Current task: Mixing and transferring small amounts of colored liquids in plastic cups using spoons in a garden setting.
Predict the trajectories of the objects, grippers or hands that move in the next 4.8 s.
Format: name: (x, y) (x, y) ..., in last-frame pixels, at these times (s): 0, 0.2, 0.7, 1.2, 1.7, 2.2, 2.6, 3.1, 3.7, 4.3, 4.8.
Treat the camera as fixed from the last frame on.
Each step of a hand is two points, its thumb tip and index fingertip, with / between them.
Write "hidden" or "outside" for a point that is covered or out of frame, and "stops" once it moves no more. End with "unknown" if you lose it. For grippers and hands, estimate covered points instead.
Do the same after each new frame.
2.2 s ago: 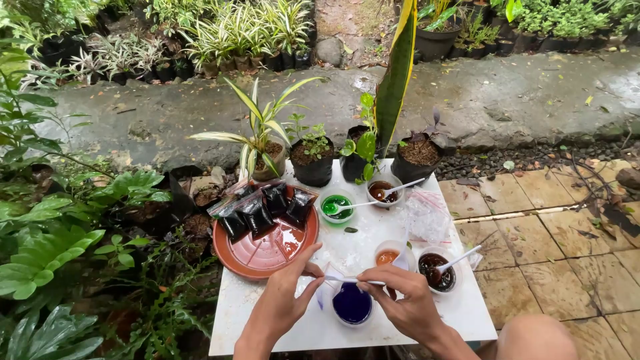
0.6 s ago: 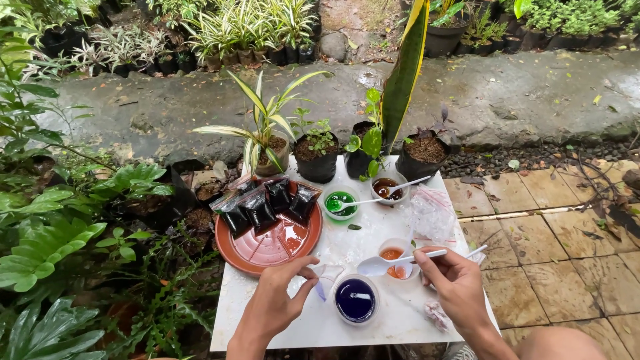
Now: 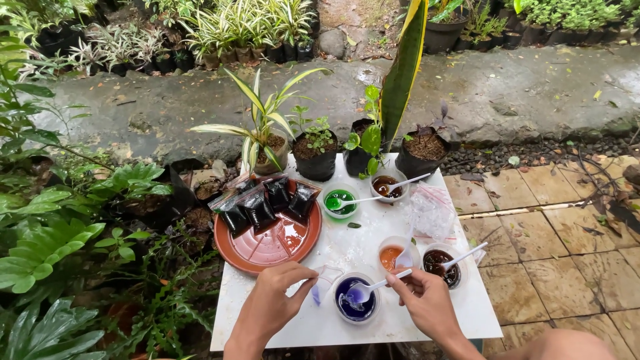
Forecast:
white plastic spoon: (379, 285) (379, 286) (390, 275) (385, 259) (358, 281) (351, 288) (350, 289) (350, 286) (348, 287) (355, 282) (364, 277)
left hand: (318, 284)/(320, 277) (317, 283)/(319, 278) (319, 282)/(321, 270) (322, 284)/(326, 273) (321, 285)/(325, 273) (322, 286)/(323, 275) (324, 290)/(326, 274) (317, 286)/(316, 268) (318, 289)/(319, 256) (315, 283)/(313, 238) (312, 280)/(314, 235)
right hand: (388, 277)/(384, 277) (385, 280)/(382, 284) (408, 263)/(402, 267) (403, 252)/(398, 251) (367, 287)/(364, 278) (359, 296)/(355, 285) (361, 296)/(354, 286) (362, 294)/(357, 285) (362, 298)/(356, 285) (365, 288)/(362, 279) (375, 282)/(372, 275)

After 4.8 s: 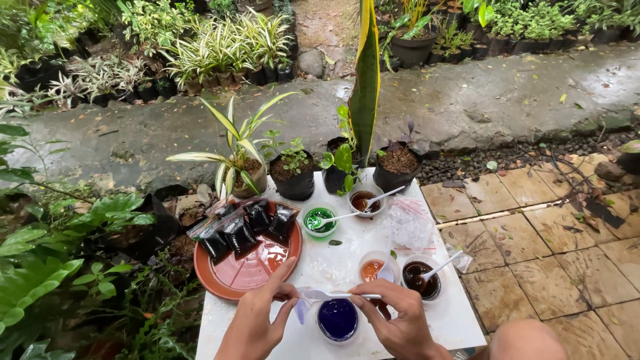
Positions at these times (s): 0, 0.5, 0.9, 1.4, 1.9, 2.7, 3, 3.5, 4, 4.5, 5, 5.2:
white plastic spoon: (342, 296) (360, 276) (371, 269) (361, 286) (355, 298) (370, 276) (360, 272) (336, 301) (334, 311) (335, 306) (333, 314) (332, 319)
left hand: (295, 303)/(294, 256) (293, 304)/(292, 260) (289, 305)/(286, 260) (285, 303)/(284, 260) (284, 302)/(285, 258) (298, 306)/(297, 261) (300, 305)/(300, 261) (304, 307)/(304, 263) (310, 311)/(309, 301) (310, 312)/(311, 302) (311, 313)/(311, 305) (306, 310)/(309, 302)
right hand: (353, 299)/(350, 293) (382, 274)/(374, 273) (394, 262)/(388, 263) (375, 272)/(369, 277) (364, 285)/(364, 293) (384, 261)/(383, 267) (379, 264)/(375, 260) (346, 308)/(344, 297) (344, 317)/(338, 307) (344, 308)/(340, 304) (341, 320)/(336, 310) (337, 330)/(331, 316)

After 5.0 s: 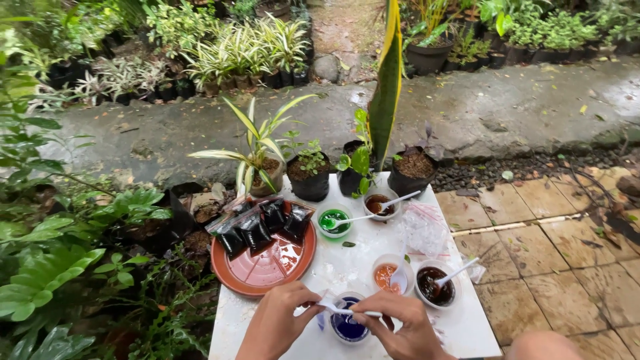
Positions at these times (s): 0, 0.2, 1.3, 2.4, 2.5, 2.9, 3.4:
white plastic spoon: (348, 312) (346, 317) (376, 277) (370, 283) (369, 285) (368, 293) (365, 301)
small clear zip bag: (324, 309) (324, 307) (315, 305) (308, 304) (307, 305) (311, 310) (311, 305)
left hand: (324, 311)/(324, 303) (319, 308)/(322, 301) (310, 305)/(311, 298) (298, 303)/(298, 271) (298, 302)/(296, 270) (303, 306)/(302, 267) (302, 302)/(302, 276)
right hand: (355, 318)/(350, 308) (351, 327)/(346, 314) (389, 275)/(381, 272) (381, 276)/(376, 280) (381, 276)/(376, 280) (377, 281)/(379, 293) (369, 289)/(370, 296)

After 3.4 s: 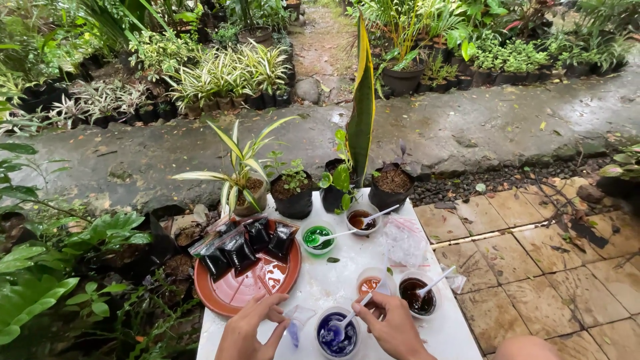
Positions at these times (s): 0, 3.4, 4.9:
small clear zip bag: (297, 324) (297, 309) (303, 318)
left hand: (288, 321)/(287, 295) (291, 306)/(287, 270) (294, 316)/(298, 309)
right hand: (354, 305)/(356, 311) (581, 318)/(557, 238) (355, 300)/(357, 304)

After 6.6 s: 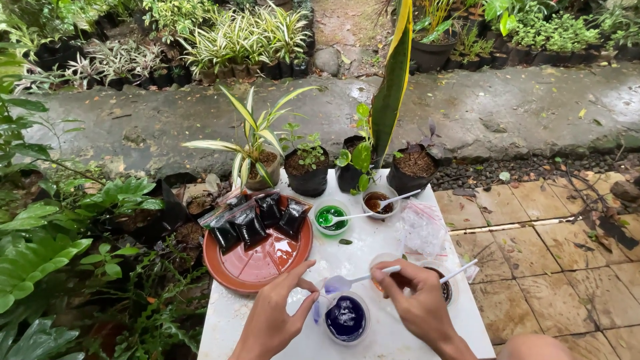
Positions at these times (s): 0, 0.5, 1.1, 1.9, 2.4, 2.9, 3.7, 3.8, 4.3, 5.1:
white plastic spoon: (360, 279) (346, 295) (345, 294) (343, 294) (341, 297) (347, 288) (370, 268) (378, 263) (370, 287) (365, 292)
left hand: (318, 296)/(314, 258) (327, 293)/(326, 264) (346, 311)/(341, 272) (300, 279)/(297, 252) (323, 308)/(322, 273) (311, 296)/(317, 275) (309, 295)/(312, 270) (308, 294)/(312, 269) (307, 291)/(310, 270) (309, 298)/(316, 277)
right hand: (375, 274)/(371, 274) (353, 297)/(350, 293) (352, 295)/(347, 293) (353, 295)/(349, 293) (351, 302)/(347, 296) (361, 295)/(358, 288) (389, 267)/(383, 264) (397, 260)/(392, 259) (382, 271)/(378, 279) (375, 275)/(371, 280)

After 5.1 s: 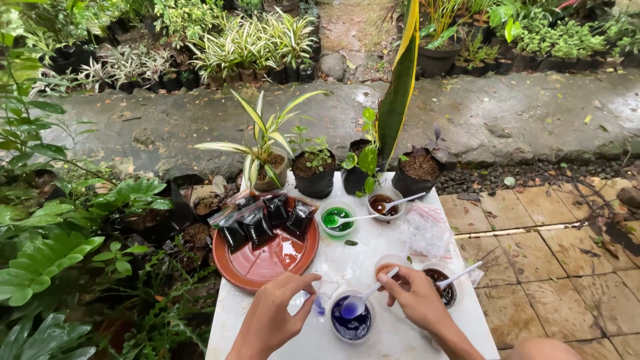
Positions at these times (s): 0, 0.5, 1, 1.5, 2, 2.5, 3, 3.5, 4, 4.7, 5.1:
white plastic spoon: (369, 293) (381, 273) (366, 269) (350, 296) (351, 296) (345, 296) (343, 296) (349, 293) (356, 285) (376, 272) (374, 280)
left hand: (314, 297)/(321, 277) (318, 294)/(324, 273) (321, 293)/(326, 272) (325, 297)/(331, 276) (326, 293)/(332, 268) (327, 299)/(331, 270) (325, 299)/(327, 274) (330, 295)/(330, 265) (321, 292)/(325, 271) (305, 292)/(313, 265) (305, 293)/(309, 268)
right hand: (379, 276)/(375, 281) (398, 257)/(390, 266) (382, 258)/(377, 263) (358, 296)/(355, 290) (356, 297)/(353, 290) (353, 297)/(350, 292) (345, 302)/(344, 297) (358, 295)/(355, 291) (367, 283)/(364, 282) (390, 269)/(385, 267) (383, 273)/(380, 280)

